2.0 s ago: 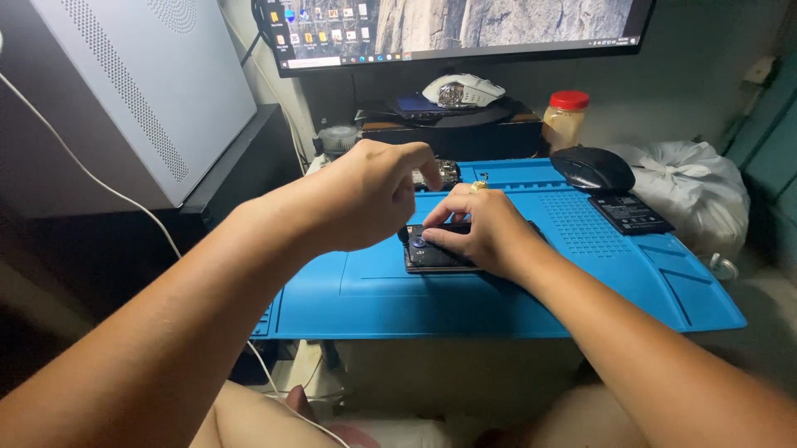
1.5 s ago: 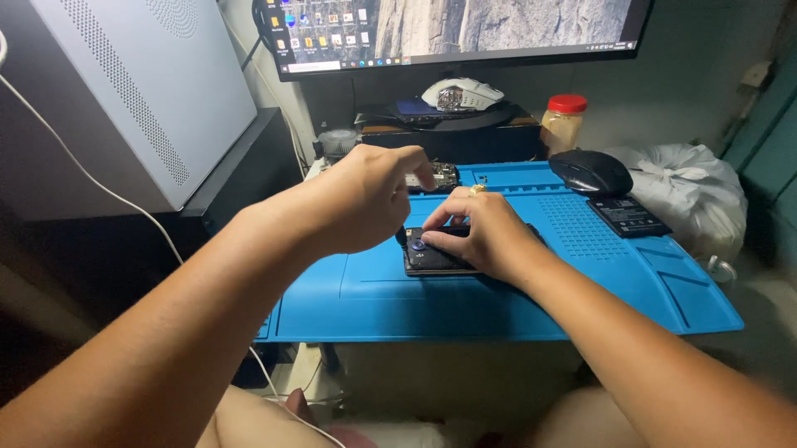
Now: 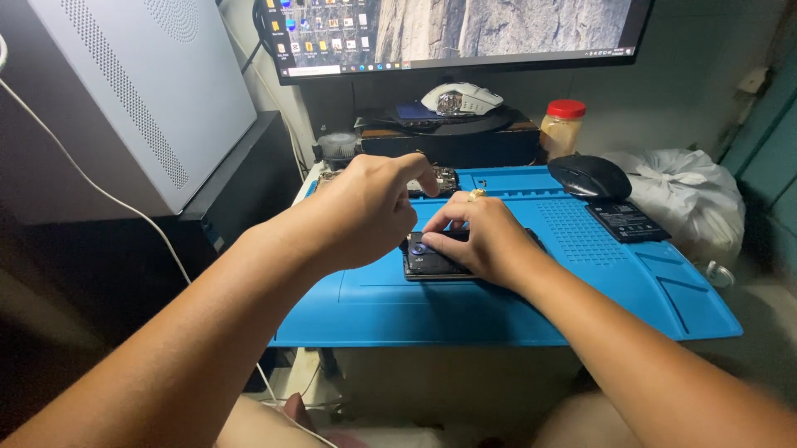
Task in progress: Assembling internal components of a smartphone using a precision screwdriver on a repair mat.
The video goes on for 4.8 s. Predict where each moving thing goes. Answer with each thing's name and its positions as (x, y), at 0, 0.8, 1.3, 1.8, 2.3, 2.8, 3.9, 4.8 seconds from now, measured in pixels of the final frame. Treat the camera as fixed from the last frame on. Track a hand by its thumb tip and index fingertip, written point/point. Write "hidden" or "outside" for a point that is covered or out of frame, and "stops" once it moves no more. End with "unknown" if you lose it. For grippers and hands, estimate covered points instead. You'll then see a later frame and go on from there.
black precision screwdriver: (403, 239) (392, 219) (388, 233) stops
left hand: (399, 199)/(424, 187) (360, 200)/(381, 189) (364, 211)/(383, 200) stops
right hand: (430, 238)/(428, 235) (435, 226)/(431, 231) stops

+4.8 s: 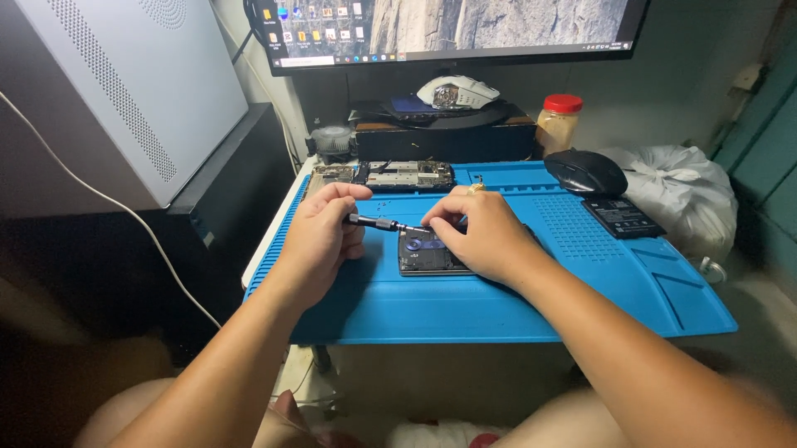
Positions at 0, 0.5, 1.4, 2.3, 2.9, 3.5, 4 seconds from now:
black precision screwdriver: (379, 224) (372, 209) (336, 196) (345, 204) (378, 206) (382, 213) (381, 215)
left hand: (353, 205)/(374, 192) (340, 194)/(361, 187) (320, 193)/(326, 188) (326, 197)/(333, 196) (358, 193)/(375, 195) (365, 197)/(381, 197) (365, 199)/(380, 199)
right hand: (435, 219)/(427, 226) (444, 217)/(428, 221) (451, 214)/(431, 211) (450, 213)/(431, 211) (431, 228)/(429, 203) (431, 228)/(430, 221) (436, 228)/(433, 224)

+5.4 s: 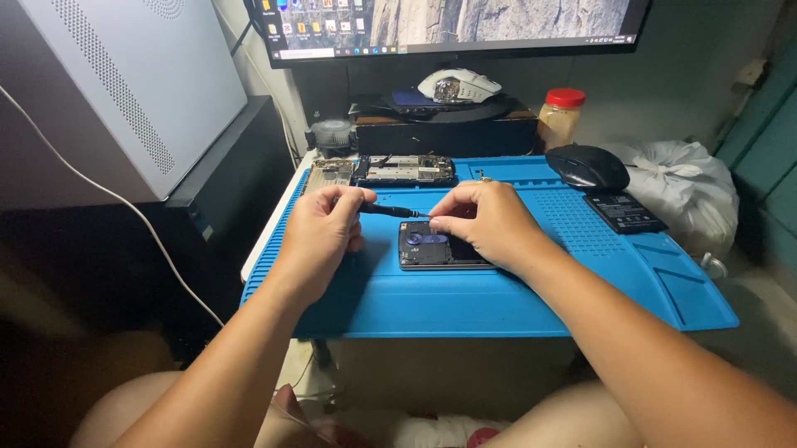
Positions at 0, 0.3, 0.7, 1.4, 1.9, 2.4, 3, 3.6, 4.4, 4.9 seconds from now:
black precision screwdriver: (380, 209) (373, 198) (383, 186) (400, 185) (409, 184) (407, 188) stops
left hand: (367, 195)/(380, 197) (351, 180)/(368, 187) (375, 145)/(369, 158) (401, 147)/(400, 158) (416, 143)/(419, 154) (410, 156)/(419, 153) (413, 160)/(422, 152) (417, 156)/(428, 150) (417, 159)/(432, 150) (404, 160)/(419, 145)

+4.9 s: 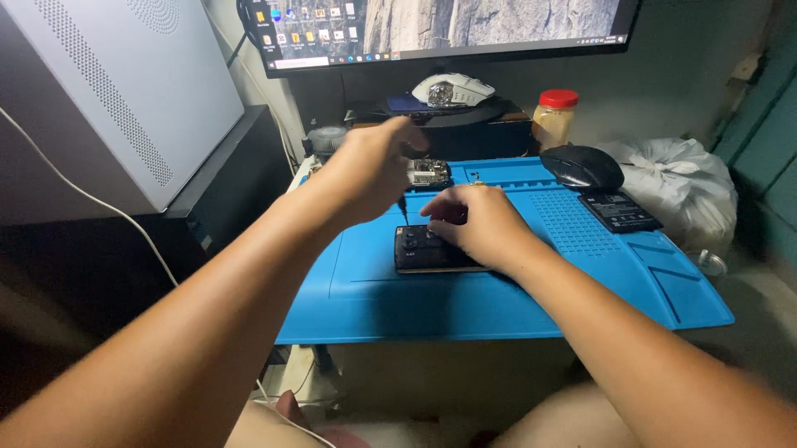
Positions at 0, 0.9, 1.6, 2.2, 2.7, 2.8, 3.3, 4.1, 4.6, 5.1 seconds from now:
black precision screwdriver: (402, 199) (341, 208) (367, 214) stops
left hand: (396, 166)/(411, 152) (318, 195)/(321, 176) (340, 198)/(350, 177) (346, 202)/(357, 179) stops

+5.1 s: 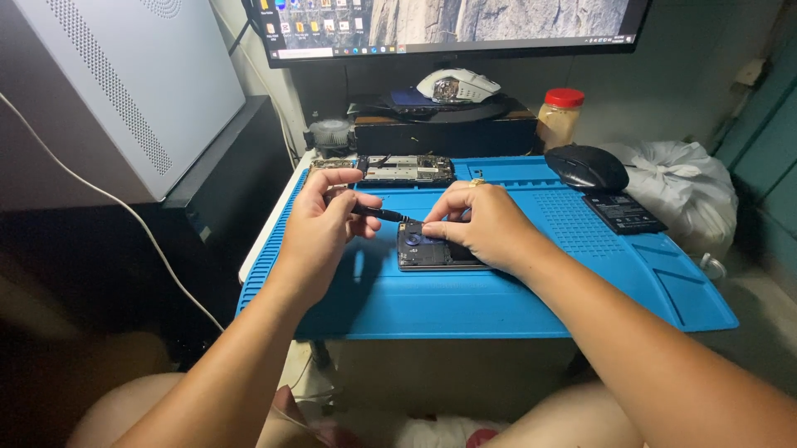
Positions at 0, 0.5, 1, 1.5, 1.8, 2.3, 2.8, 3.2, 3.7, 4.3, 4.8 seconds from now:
black precision screwdriver: (375, 213) (375, 212) (376, 213) (374, 211) (374, 210) (401, 194) (418, 200) (422, 201) (422, 202) stops
left hand: (350, 196)/(361, 173) (350, 192)/(361, 173) (353, 192)/(363, 173) (350, 189)/(359, 172) (347, 168)/(363, 157) (394, 143)/(409, 134) (427, 145)/(440, 149) (432, 152)/(440, 154) (431, 155)/(446, 163) (432, 158)/(445, 165) (428, 161)/(445, 163)
right hand: (425, 229)/(427, 225) (426, 228)/(427, 224) (425, 229)/(427, 224) (424, 233)/(420, 217) (441, 224)/(422, 209) (445, 226)/(427, 207) (444, 224)/(428, 208) stops

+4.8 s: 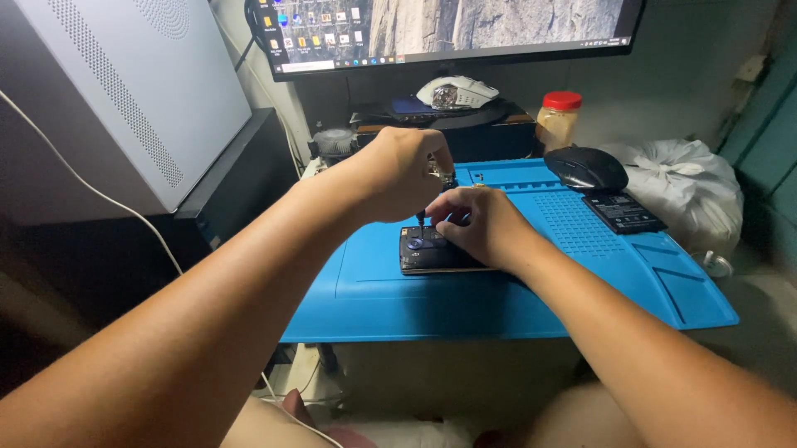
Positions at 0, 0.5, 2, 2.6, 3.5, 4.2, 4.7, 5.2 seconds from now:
black precision screwdriver: (421, 213) (419, 214) (360, 188) (359, 193) (381, 211) (381, 216) stops
left hand: (424, 168)/(441, 169) (423, 171)/(444, 168) (342, 172)/(351, 154) (346, 181)/(350, 164) (358, 199)/(360, 179) (359, 206)/(360, 185) stops

